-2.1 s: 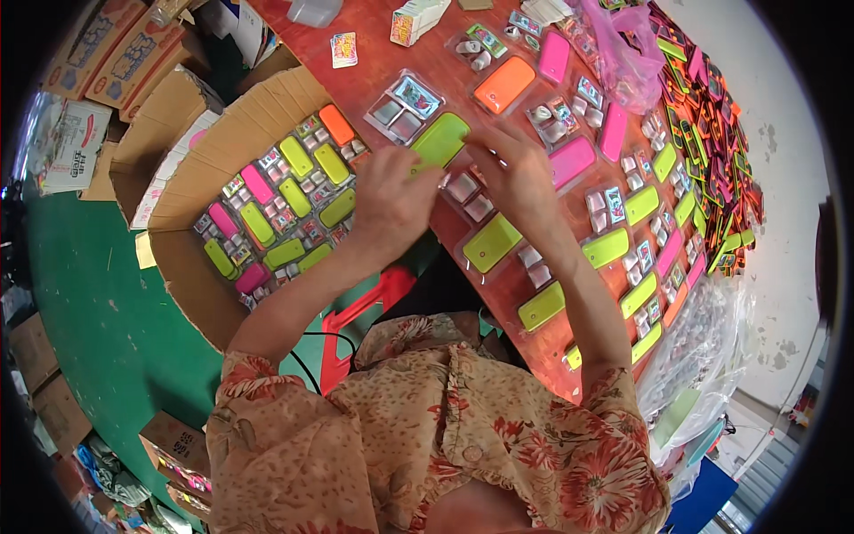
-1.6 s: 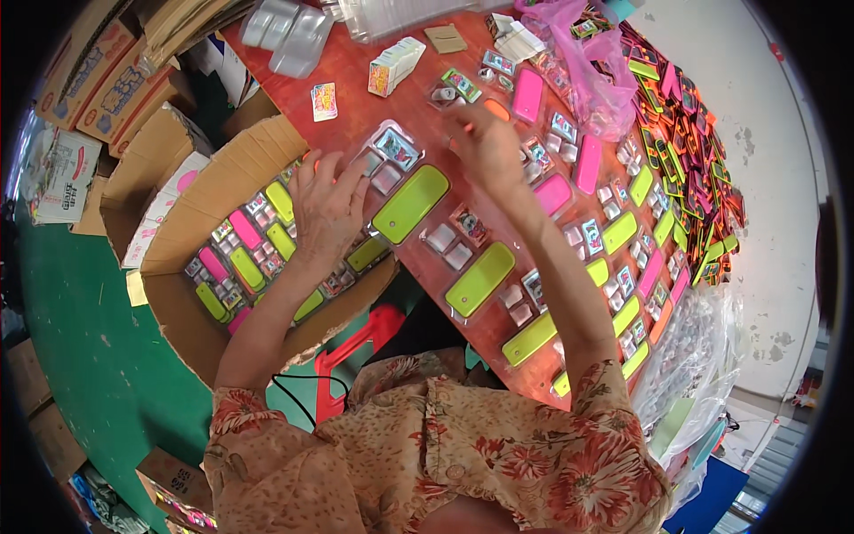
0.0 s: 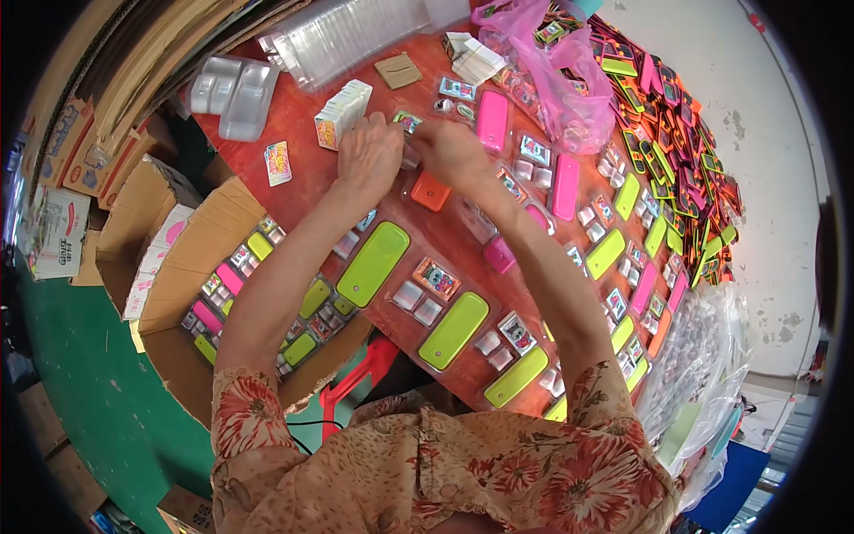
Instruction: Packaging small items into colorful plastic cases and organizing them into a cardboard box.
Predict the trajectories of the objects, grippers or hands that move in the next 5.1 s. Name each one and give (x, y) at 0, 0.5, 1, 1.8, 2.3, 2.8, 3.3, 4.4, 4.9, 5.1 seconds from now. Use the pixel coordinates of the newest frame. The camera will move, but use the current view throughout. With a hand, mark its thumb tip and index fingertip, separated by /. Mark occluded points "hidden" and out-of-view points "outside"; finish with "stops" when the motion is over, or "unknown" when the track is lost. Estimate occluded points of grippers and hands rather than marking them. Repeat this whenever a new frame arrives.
left hand: (394, 139)/(390, 139) (426, 107)/(427, 98) (431, 97)/(432, 88) (437, 101)/(441, 97) (427, 100)/(439, 84) (464, 202)/(478, 195) (453, 181)/(463, 172) (460, 208)/(459, 203) (450, 194)/(453, 185) (453, 179)/(448, 169)
right hand: (422, 150)/(421, 144) (471, 108)/(472, 101) (457, 100)/(444, 85) (538, 146)/(532, 140) (501, 233)/(499, 220) (502, 239)/(500, 230) (484, 207)/(480, 192) (516, 185)/(514, 180) (469, 219)/(467, 216) (521, 246)/(527, 234)

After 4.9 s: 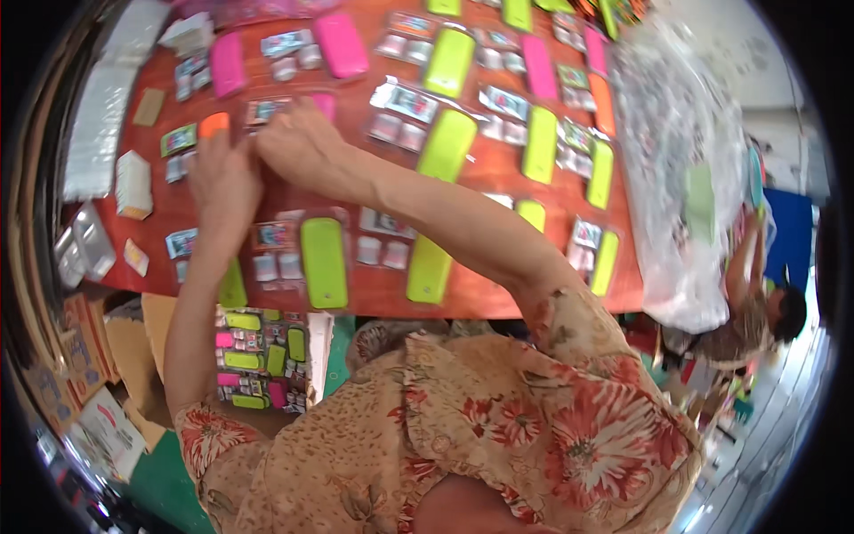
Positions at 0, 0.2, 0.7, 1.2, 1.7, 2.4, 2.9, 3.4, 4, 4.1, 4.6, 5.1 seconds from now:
blister pack with lime-green case: (591, 256) (591, 256) (567, 236) (570, 223) (500, 217) (536, 244) (401, 213) (396, 200) (390, 197) (399, 204) (469, 220) (479, 224)
blister pack with lime-green case: (516, 214) (516, 214) (516, 214) (512, 234) hidden hidden hidden hidden hidden hidden hidden (496, 251)
blister pack with lime-green case: (407, 254) (407, 254) (407, 254) (407, 254) (407, 254) (407, 254) (407, 254) (413, 271) (413, 272) (415, 280) hidden hidden
left hand: (248, 156)/(247, 145) (244, 141)/(235, 137) (415, 227)/(426, 200) (479, 246)/(479, 228) (483, 218)/(462, 177) (515, 234)/(487, 186) (380, 199)/(337, 149) (372, 182)/(332, 141) (360, 182)/(313, 144) (373, 192)/(321, 152) (447, 209)/(382, 172) (475, 223)/(432, 197)
right hand: (280, 157)/(278, 156) (302, 152)/(300, 136) (605, 229)/(607, 224) (606, 213)/(599, 217) (536, 191)/(539, 186) (571, 232)/(561, 229) (446, 201)/(448, 189) (436, 196)/(437, 166) (432, 199)/(430, 169) (437, 204)/(437, 174) (507, 221)/(501, 189) (518, 214)/(511, 181)

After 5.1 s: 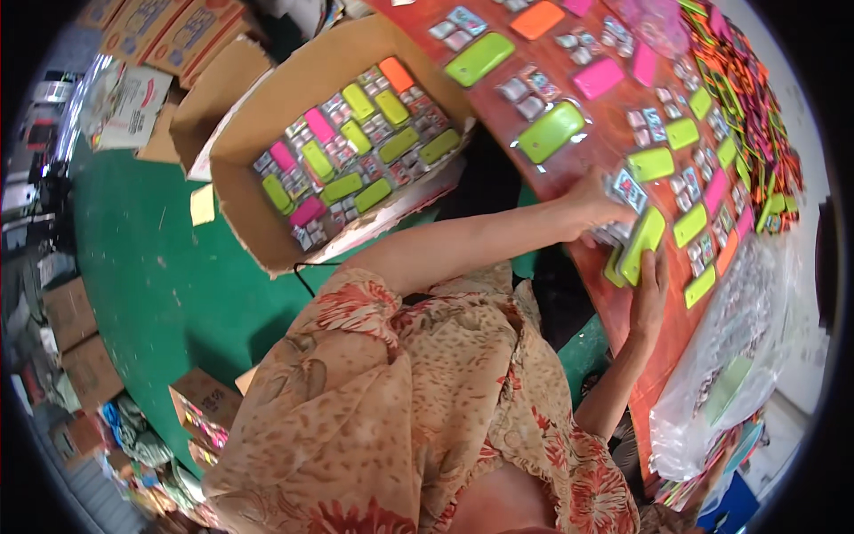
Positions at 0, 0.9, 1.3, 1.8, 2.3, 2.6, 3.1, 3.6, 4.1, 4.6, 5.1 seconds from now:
blister pack with lime-green case: (631, 230) (360, 133) (328, 82) (301, 127) (327, 156) (336, 150) (339, 115) (316, 144) (317, 184) (328, 188) (320, 200)
blister pack with lime-green case: (617, 264) (422, 164) hidden hidden hidden hidden hidden hidden hidden hidden hidden
left hand: (636, 222)/(613, 190) (303, 85)/(372, 106) (309, 64)/(343, 63) (283, 117)/(311, 120) (320, 161)/(329, 160) (342, 154)/(345, 154) (350, 110)/(351, 112) (325, 162)/(333, 160) (327, 200)/(340, 188) (343, 192)/(352, 182) (334, 204)/(344, 192)
right hand: (651, 253)/(655, 238) (433, 126)/(433, 105) (381, 83)/(390, 69) (345, 132)/(361, 109) (368, 161)/(364, 139) (381, 151)/(373, 128) (388, 114)/(388, 87) (352, 139)/(357, 117) (351, 179)/(350, 162) (362, 186)/(359, 170) (345, 202)/(350, 178)

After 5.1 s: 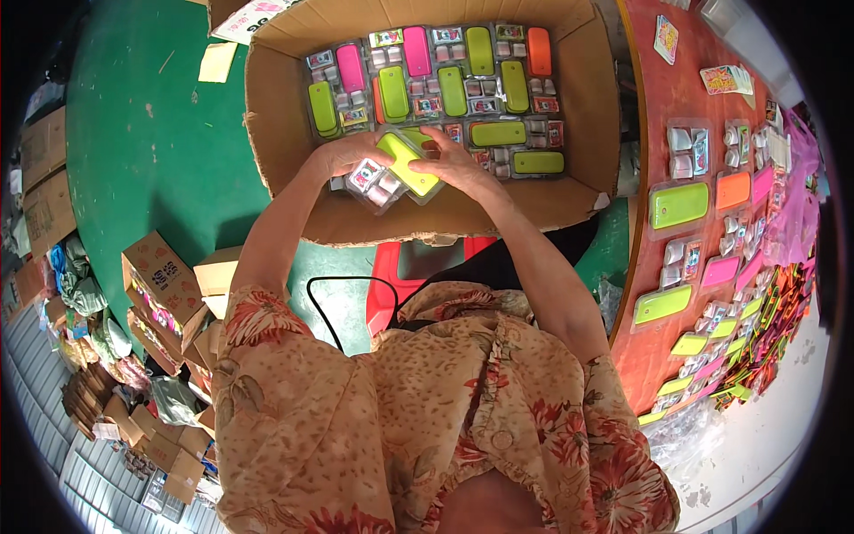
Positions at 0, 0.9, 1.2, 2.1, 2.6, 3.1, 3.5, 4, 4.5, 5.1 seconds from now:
blister pack with lime-green case: (392, 172) (374, 172) (353, 169) (352, 164) (362, 158) (349, 158) stops
blister pack with lime-green case and orange card: (671, 283) (671, 283) (671, 283) (671, 283) (671, 283) (671, 283) (671, 283) (653, 267) (675, 162) (646, 147)
blister pack with lime-green case and blue card: (682, 182) (682, 182) (682, 182) (682, 182) (682, 182) (682, 182) (682, 182) (682, 182) (659, 185) (632, 190)
left hand: (396, 165)/(408, 146) (375, 167)/(383, 148) (346, 160)/(356, 159) (338, 161)/(311, 142) (364, 158)/(356, 131) (377, 162)/(370, 141) (370, 148)/(373, 111) (474, 93)/(470, 70) (639, 175)/(619, 163) (605, 161)/(600, 150)
right hand: (411, 170)/(422, 133) (419, 164)/(428, 140) (424, 183)/(425, 160) (427, 246)/(417, 221) (441, 243)/(433, 217) (446, 263)/(443, 229) (661, 307)/(682, 301) (674, 292)/(670, 294) (710, 188)/(707, 188) (682, 176)/(685, 151)

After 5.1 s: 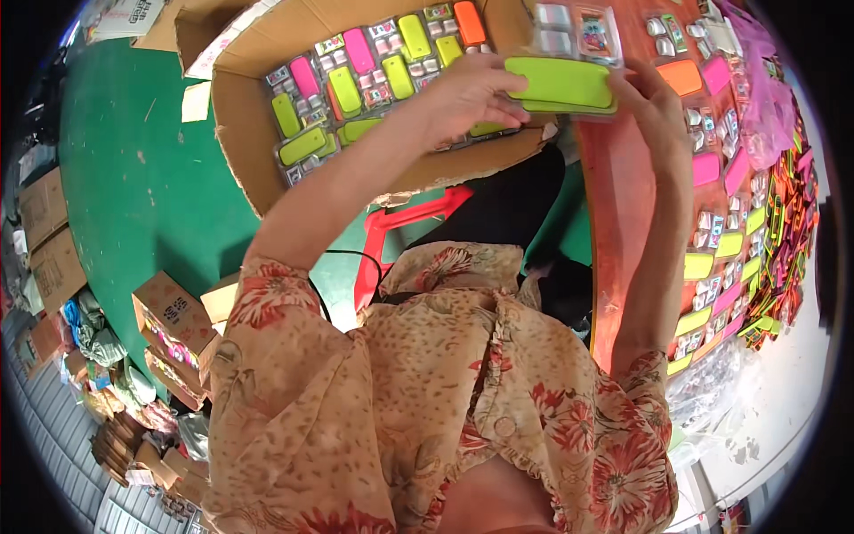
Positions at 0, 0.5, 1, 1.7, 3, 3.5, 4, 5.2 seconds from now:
blister pack with lime-green case and orange card: (567, 61) (399, 105) (382, 150) (365, 158) (357, 152) (357, 152) (357, 152) hidden
blister pack with lime-green case and blue card: (563, 103) (396, 145) hidden hidden hidden hidden hidden hidden
blister pack with pink case and orange card: (703, 151) (703, 151) (703, 151) (703, 151) (694, 163) (683, 172) (603, 189) hidden
left hand: (527, 84)/(527, 81) (374, 133)/(379, 117) (368, 169)/(364, 167) (355, 169)/(357, 136) (323, 128)/(316, 101) (309, 149)/(301, 127) (298, 151)/(297, 135) (351, 190)/(351, 176)
right hand: (614, 77)/(617, 60) (428, 112)/(434, 93) (403, 156)/(399, 142) (375, 169)/(379, 159) (708, 158)/(712, 154) (712, 169)/(708, 172) (657, 169)/(657, 164) (339, 179)/(338, 174)

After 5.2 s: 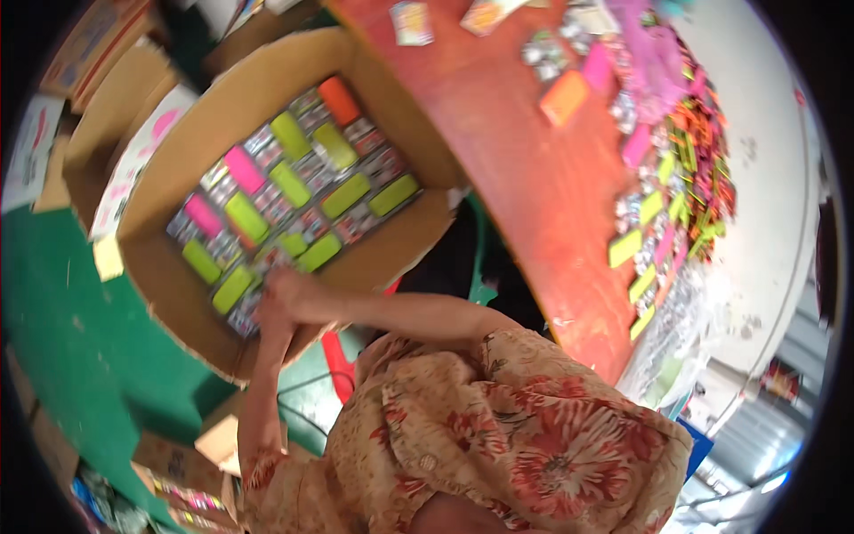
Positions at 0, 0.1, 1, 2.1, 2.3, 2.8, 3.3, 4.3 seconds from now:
blister pack with orange case: (555, 80) (555, 80) (548, 95) (527, 132) (527, 132) (527, 132) (527, 132) hidden
blister pack with pink case and blue card: (588, 53) (588, 53) (575, 55) (591, 73) (573, 102) (532, 124) (529, 124) (556, 138)
blister pack with pink case and blue card: (631, 132) (631, 132) (631, 132) (631, 132) (626, 128) (617, 121) (613, 130) (591, 123)
left hand: (292, 301)/(286, 287) (290, 302)/(290, 290) (552, 123)/(559, 86) (492, 123)/(463, 94) (514, 112)/(467, 91) (507, 118)/(463, 74) (506, 113)/(461, 79) (574, 121)/(500, 95)
right hand: (281, 305)/(277, 299) (296, 302)/(289, 294) (585, 66)/(582, 49) (619, 70)/(617, 67) (602, 100)/(599, 95) (621, 92)/(622, 87) (611, 96)/(616, 96) (609, 86)/(601, 87)

